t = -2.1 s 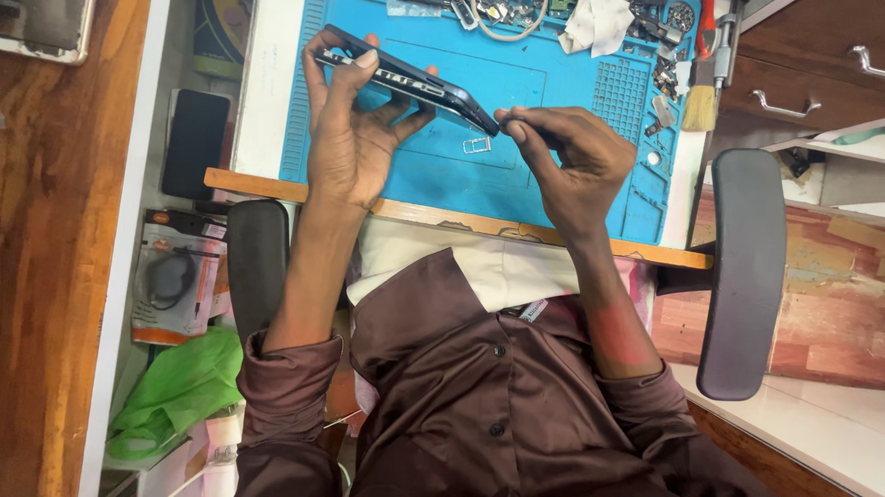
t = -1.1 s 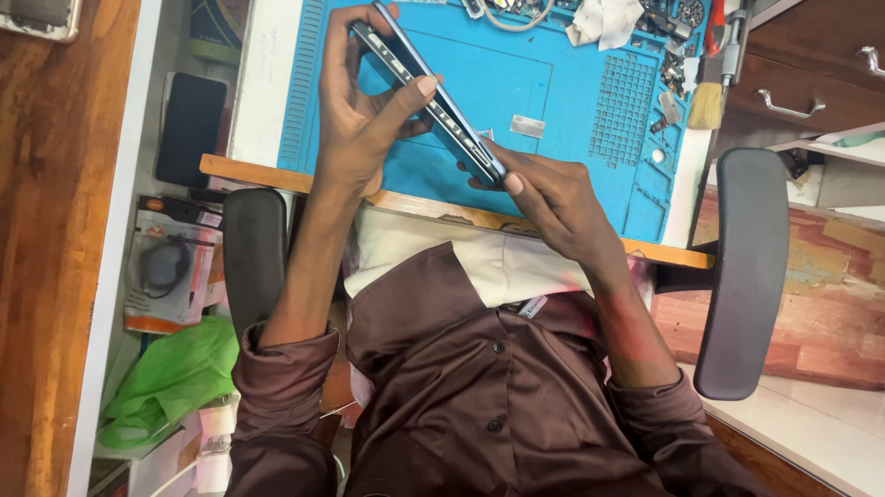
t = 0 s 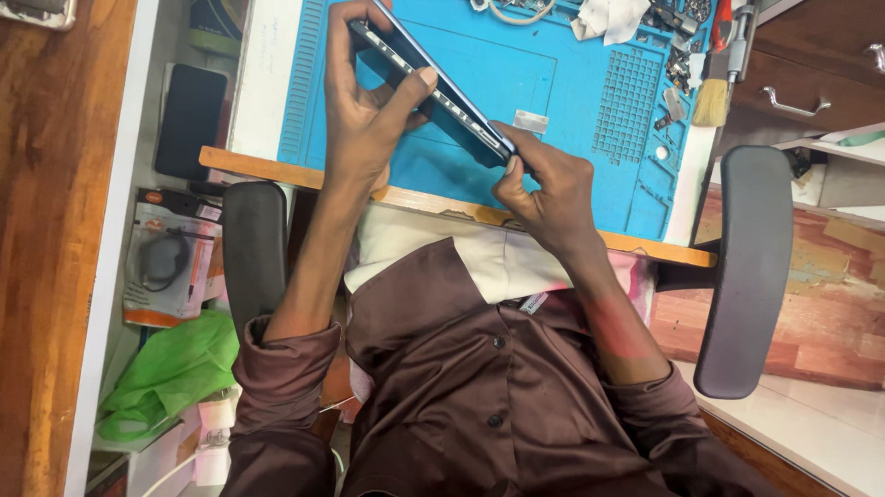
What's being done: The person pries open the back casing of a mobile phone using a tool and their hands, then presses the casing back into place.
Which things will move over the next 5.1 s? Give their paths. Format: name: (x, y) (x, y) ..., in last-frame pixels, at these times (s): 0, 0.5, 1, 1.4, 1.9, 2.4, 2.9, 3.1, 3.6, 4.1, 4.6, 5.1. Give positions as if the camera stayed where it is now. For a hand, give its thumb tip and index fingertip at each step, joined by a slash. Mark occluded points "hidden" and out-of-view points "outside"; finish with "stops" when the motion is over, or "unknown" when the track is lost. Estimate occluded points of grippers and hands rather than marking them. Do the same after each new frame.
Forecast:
blue smartphone with back casing: (431, 86) (443, 91) (419, 125) (409, 116) (459, 90) (470, 92) (529, 87) (533, 84) (459, 113) (435, 94) (445, 110) (445, 112)
left hand: (433, 76)/(385, 25) (447, 94)/(388, 25) (426, 154)/outside (379, 151)/outside (443, 98)/outside (460, 102)/(402, 36) (494, 159)/(480, 116) (492, 160)/(496, 67) (521, 171)/(444, 5) (480, 143)/outside (488, 162)/(408, 5) (491, 165)/(418, 8)
right hand: (511, 159)/(498, 122) (521, 163)/(510, 126) (520, 182)/(525, 123) (511, 210)/(502, 146) (562, 165)/(552, 110) (551, 134)/(554, 101) (605, 59)/outside (583, 53)/outside (503, 83)/(483, 13) (489, 182)/(471, 109) (504, 208)/(475, 106) (496, 195)/(476, 110)

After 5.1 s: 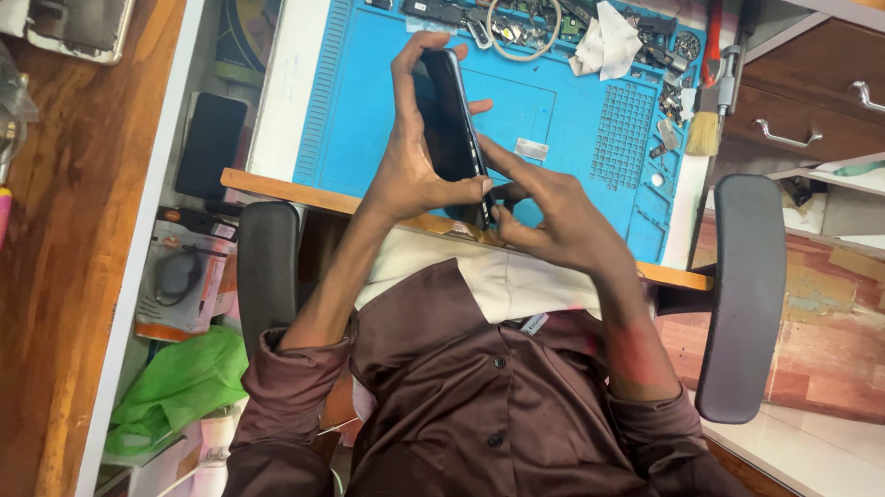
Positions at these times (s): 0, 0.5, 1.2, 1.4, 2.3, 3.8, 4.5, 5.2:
blue smartphone with back casing: (455, 137) (464, 140) (466, 138) (466, 137) (465, 132) (433, 115) (463, 120) (462, 123)
small thin metal pry blade: (531, 149) hidden hidden hidden hidden (530, 149) (529, 108) (519, 121)
left hand: (496, 186)/(432, 46) (501, 187)/(451, 55) (499, 187)/(453, 61) (498, 186)/(453, 61) (501, 195)/(459, 65) (473, 170)/(398, 30) (481, 186)/(440, 58) (481, 184)/(442, 55)
right hand: (501, 214)/(483, 136) (487, 117)/(476, 76) (489, 125)/(476, 87) (491, 127)/(474, 85) (485, 137)/(474, 96) (528, 134)/(530, 111) (542, 114)/(540, 91) (527, 124)/(532, 107)

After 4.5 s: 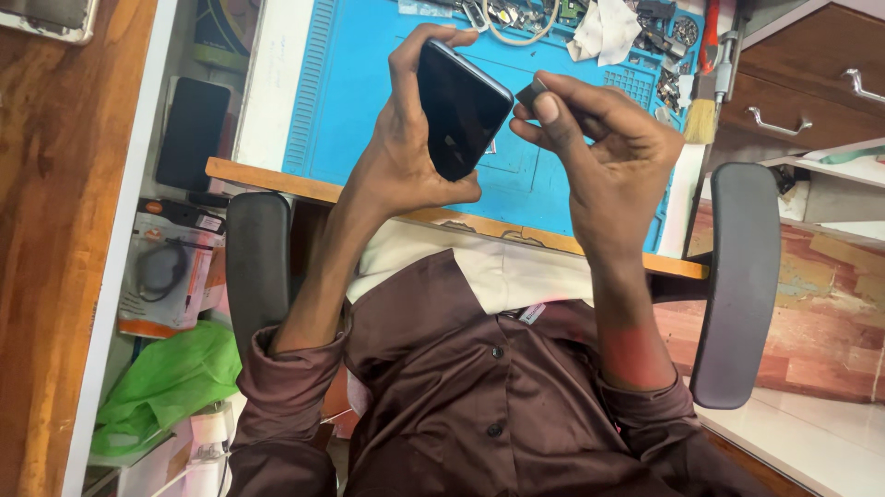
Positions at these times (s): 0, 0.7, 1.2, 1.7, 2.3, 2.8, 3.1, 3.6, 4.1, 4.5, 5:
blue smartphone with back casing: (460, 108) (460, 111) (461, 121) (465, 128) (480, 123) (485, 122) (483, 121) (490, 125) (499, 128) (489, 125) (470, 124)
small thin metal pry blade: (531, 95) (521, 109) (520, 123) (528, 114) (537, 106) (545, 100) (558, 94) hidden hidden hidden (553, 102)
left hand: (479, 177)/(437, 40) (479, 175)/(440, 37) (478, 178)/(438, 61) (487, 174)/(434, 72) (488, 171)/(441, 67) (497, 174)/(456, 71) (494, 176)/(458, 59) (498, 182)/(467, 69) (499, 175)/(476, 82) (498, 173)/(469, 67) (512, 180)/(447, 65)
right hand: (546, 103)/(544, 77) (530, 113)/(535, 95) (536, 129)/(537, 111) (540, 121)/(546, 94) (550, 110)/(553, 86) (554, 104)/(566, 82) (570, 100)/(570, 71) (553, 117)/(543, 101) (574, 104)/(563, 90) (550, 109)/(553, 97) (566, 106)/(571, 83)

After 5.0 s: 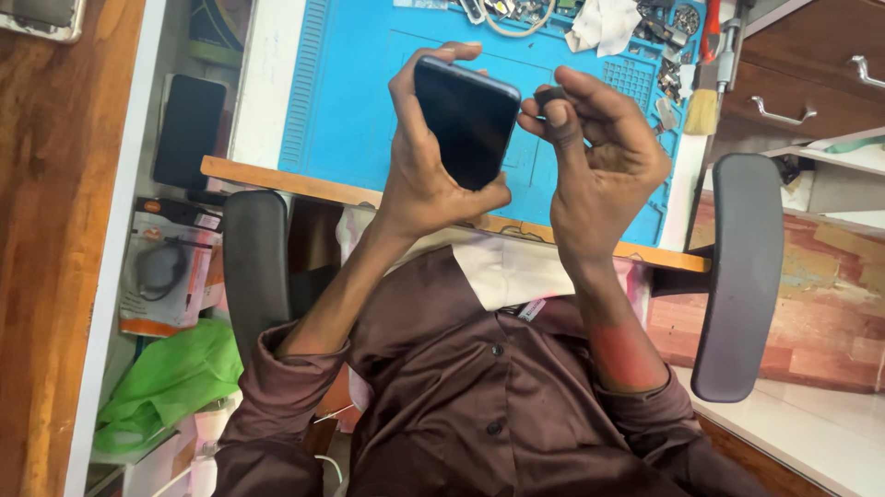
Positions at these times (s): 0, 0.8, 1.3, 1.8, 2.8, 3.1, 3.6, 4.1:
blue smartphone with back casing: (466, 121) (455, 118) (454, 115) (447, 116) (463, 114) (466, 118) (466, 123) (455, 114)
small thin metal pry blade: (549, 98) (505, 109) (514, 92) (503, 94) (525, 85) (527, 91) (524, 101) (507, 80)
left hand: (510, 177)/(441, 62) (521, 161)/(432, 72) (518, 144)/(410, 65) (520, 150)/(416, 67) (503, 155)/(415, 55) (503, 162)/(429, 63) (506, 173)/(440, 58) (518, 159)/(428, 62)
right hand: (562, 102)/(568, 79) (507, 120)/(524, 107) (516, 104)/(528, 100) (503, 106)/(517, 95) (532, 88)/(540, 83) (533, 94)/(543, 89) (534, 102)/(544, 95) (502, 94)/(514, 83)

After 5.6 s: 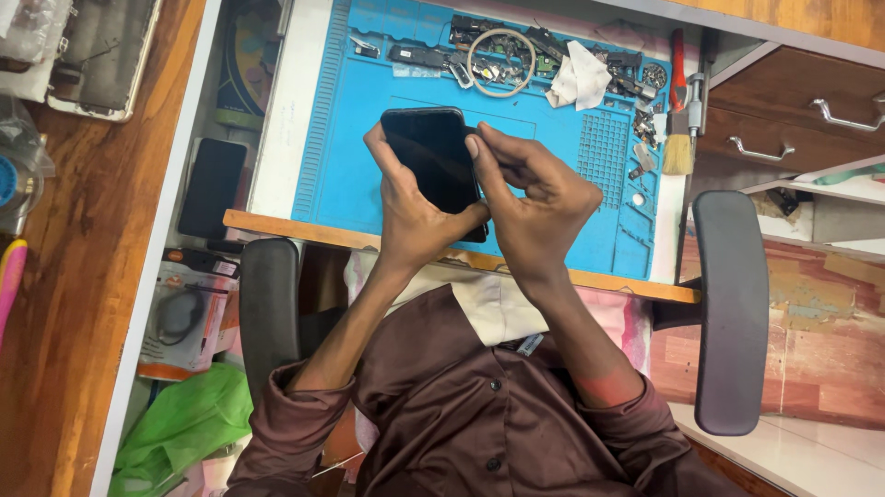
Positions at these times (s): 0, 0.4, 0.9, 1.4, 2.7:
blue smartphone with back casing: (434, 163) (434, 163) (447, 166) (454, 164) (443, 152)
small thin metal pry blade: (472, 131) (483, 133) (496, 135) (502, 134) hidden
left hand: (492, 195)/(407, 116) (497, 190)/(396, 119) (486, 209)/(417, 109) (488, 220)/(426, 108) (494, 182)/(463, 159)
right hand: (479, 145)/(488, 126) (481, 148)/(490, 146) (504, 141)/(508, 132) (510, 138)/(512, 127) (487, 176)/(499, 164)

